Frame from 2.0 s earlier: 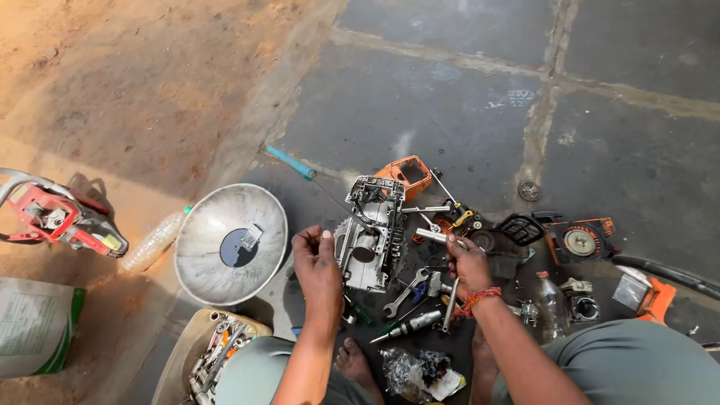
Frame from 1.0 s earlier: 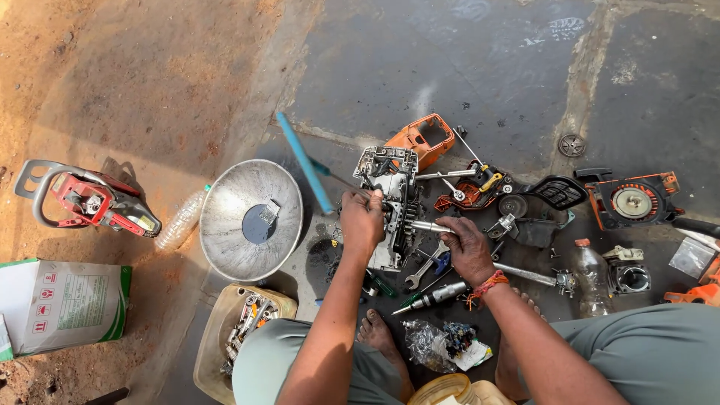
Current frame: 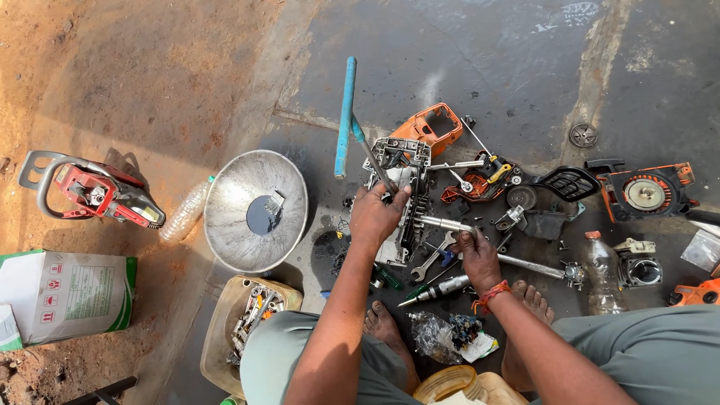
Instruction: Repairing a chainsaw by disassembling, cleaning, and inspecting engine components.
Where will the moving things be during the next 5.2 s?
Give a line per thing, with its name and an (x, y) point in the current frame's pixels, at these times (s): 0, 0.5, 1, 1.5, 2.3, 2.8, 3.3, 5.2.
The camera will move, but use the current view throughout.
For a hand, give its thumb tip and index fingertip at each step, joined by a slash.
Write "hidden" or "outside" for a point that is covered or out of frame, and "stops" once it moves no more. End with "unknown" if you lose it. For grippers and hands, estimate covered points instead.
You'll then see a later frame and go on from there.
silver chainsaw crankcase: (398, 202) (396, 207) (395, 212) (396, 208) (396, 204) (396, 217) (398, 233) (396, 214)
large blue T-handle wrench: (353, 126) (340, 141) (352, 153) (364, 164) (362, 165) (367, 174) (374, 151) outside
silver L-shaped socket wrench: (457, 226) (461, 223) (466, 226) (465, 226) (467, 223) (465, 231) (472, 232) (434, 201)
left hand: (409, 190)/(397, 190) (427, 222)/(381, 196) (431, 244)/(390, 202) (434, 241)/(384, 206) (433, 237)/(385, 202) (432, 248)/(383, 208) (399, 219)/(393, 214) outside/(396, 384)
right hand: (462, 232)/(458, 237) (465, 224)/(469, 233) (471, 225)/(476, 225) (470, 222)/(474, 227) (471, 216)/(471, 233) (472, 227)/(474, 230) (478, 229)/(477, 231) (427, 213)/(430, 214)

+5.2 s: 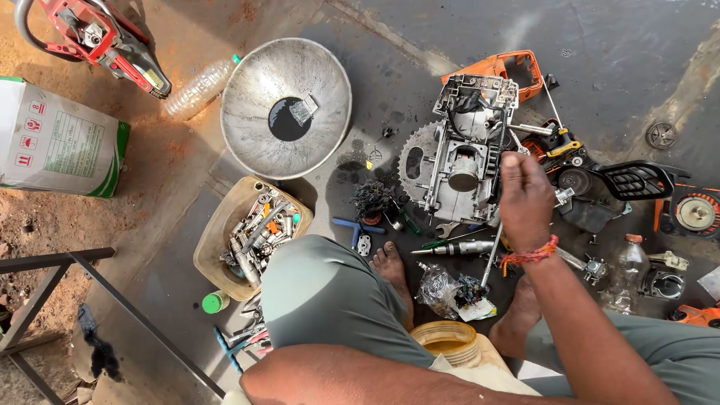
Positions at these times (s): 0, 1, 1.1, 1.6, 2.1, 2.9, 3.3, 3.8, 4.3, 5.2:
silver chainsaw crankcase: (470, 152) (459, 156) (453, 151) (444, 157) (448, 151) (470, 168) (459, 162) (477, 156) (477, 156) (429, 165)
silver L-shaped socket wrench: (520, 149) (513, 213) (513, 219) stops
left hand: outside/(645, 350) (439, 114)/(406, 118) (424, 105)/(382, 106) (393, 155)/(382, 171) (418, 212)/(416, 118) (419, 185)/(401, 149) (422, 169)/(395, 149) (431, 139)/(401, 104) (444, 112)/(419, 85) (428, 110)/(408, 85)
right hand: (511, 159)/(508, 161) (489, 167)/(503, 152) (488, 161)/(501, 141) (473, 134)/(446, 117) (494, 122)/(492, 100) (536, 118)/(511, 134) (522, 118)/(512, 141) (689, 76)/(685, 75) (572, 190)/(576, 178) (451, 165)/(452, 155)

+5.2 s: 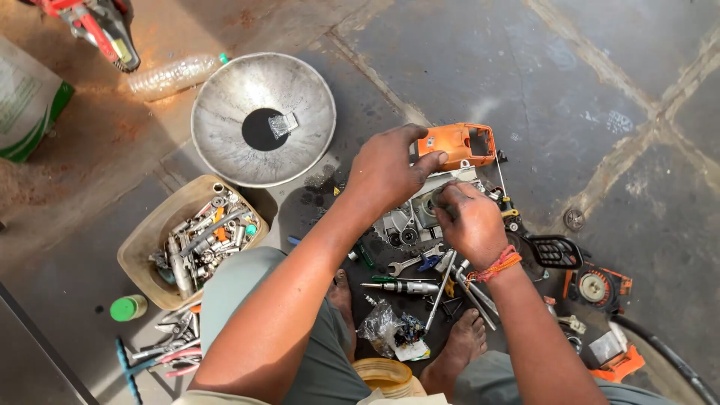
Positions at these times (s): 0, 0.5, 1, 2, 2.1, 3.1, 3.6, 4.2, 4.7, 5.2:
silver chainsaw crankcase: (425, 207) (413, 212) (423, 215) (448, 198) (446, 199) (444, 198) (434, 200) stops
dark round clutch drum: (541, 239) (541, 239) (541, 239) (541, 239) (541, 239) (541, 239) (522, 239) (542, 218) (590, 223) outside
left hand: (442, 159)/(424, 132) (438, 158)/(416, 132) (444, 165)/(423, 139) (444, 196)/(448, 163) (443, 195)/(446, 163) (449, 173)/(445, 146) (577, 258)/(605, 225) (605, 346)/(598, 287) (571, 255)/(556, 219) (484, 231)/(522, 249)
right hand: (440, 211)/(444, 202) (419, 217)/(435, 202) (435, 223)/(452, 215) (499, 269)/(507, 272) (492, 282)/(502, 288) (515, 234)/(529, 245) (512, 244)/(525, 246) (534, 226)/(548, 224) (565, 215)/(578, 202) (517, 326)/(554, 289)

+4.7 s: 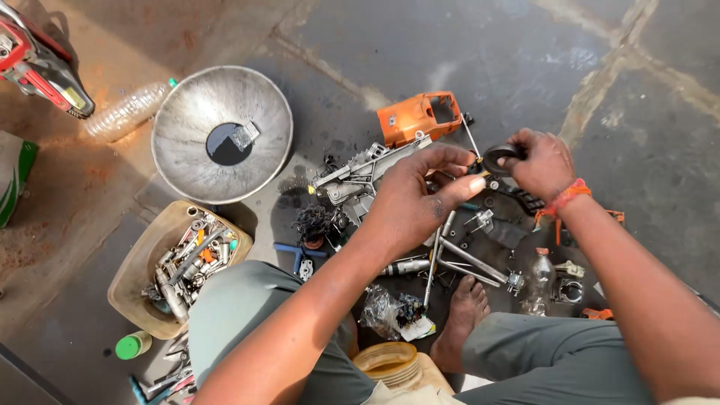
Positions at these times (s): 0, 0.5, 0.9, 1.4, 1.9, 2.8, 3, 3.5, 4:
dark round clutch drum: (503, 159) (450, 284) (459, 255) (471, 160) (400, 130) (405, 208) (421, 231) (421, 224) (418, 224)
small silver needle bearing: hidden hidden hidden hidden hidden (466, 173) (460, 197) (459, 209) (465, 201)
left hand: (482, 190)/(471, 162) (404, 187)/(441, 195) (405, 187)/(447, 197) (387, 160)/(425, 158) (362, 150)/(394, 142) (386, 154)/(423, 163) (417, 170)/(453, 178) (416, 163)/(456, 187) (422, 164)/(462, 184)
right hand: (505, 160)/(515, 145) (440, 263)/(454, 221) (485, 218)/(482, 192) (501, 197)/(505, 190) (485, 204)/(492, 206) (475, 189)/(461, 152) (471, 209)/(450, 179) (470, 217)/(454, 197) (476, 215)/(458, 185)

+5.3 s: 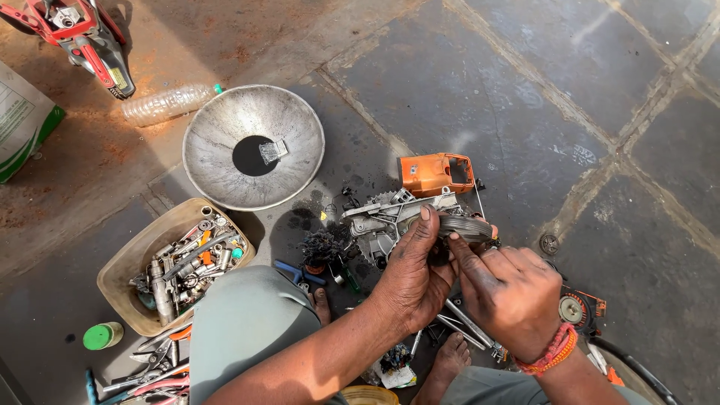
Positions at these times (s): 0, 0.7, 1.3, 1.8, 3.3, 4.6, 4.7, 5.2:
dark round clutch drum: (461, 228) (415, 192) (401, 195) (423, 230) (423, 230) (432, 227) stops
left hand: (420, 211)/(458, 214) (391, 174)/(416, 176) (399, 196)/(396, 189) (417, 230)/(416, 218) (397, 199)/(381, 193) (436, 249)/(429, 219) (435, 248)/(428, 220) (430, 243)/(425, 219)
right hand: (465, 268)/(453, 238) (467, 236)/(471, 227) (425, 233)/(430, 220) (434, 221)/(427, 209) (425, 235)/(426, 196) (444, 208)/(455, 192) (444, 210)/(454, 194) (445, 216)/(450, 199)

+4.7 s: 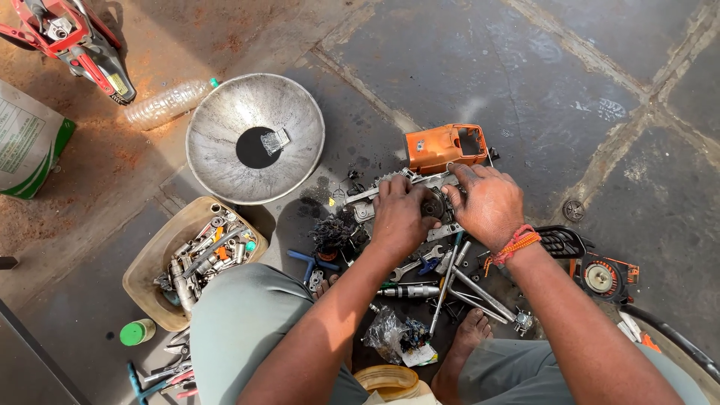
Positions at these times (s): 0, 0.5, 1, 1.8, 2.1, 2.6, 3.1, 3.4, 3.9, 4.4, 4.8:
left hand: (439, 228)/(430, 199) (434, 223)/(427, 198) (415, 214)/(421, 199) (424, 232)/(423, 186) (425, 232)/(423, 185) (430, 232)/(424, 187) (419, 225)/(425, 187) (422, 232)/(422, 184) (412, 219)/(416, 184) (426, 227)/(422, 186) (427, 231)/(424, 189)
right hand: (444, 188)/(455, 168) (446, 193)/(451, 174) (429, 220)/(429, 199) (432, 211)/(443, 194) (442, 215)/(430, 208) (432, 225)/(431, 212) (425, 220)/(423, 196) (440, 207)/(436, 198) (445, 230)/(423, 212) (433, 222)/(432, 213) (431, 223)/(434, 213)

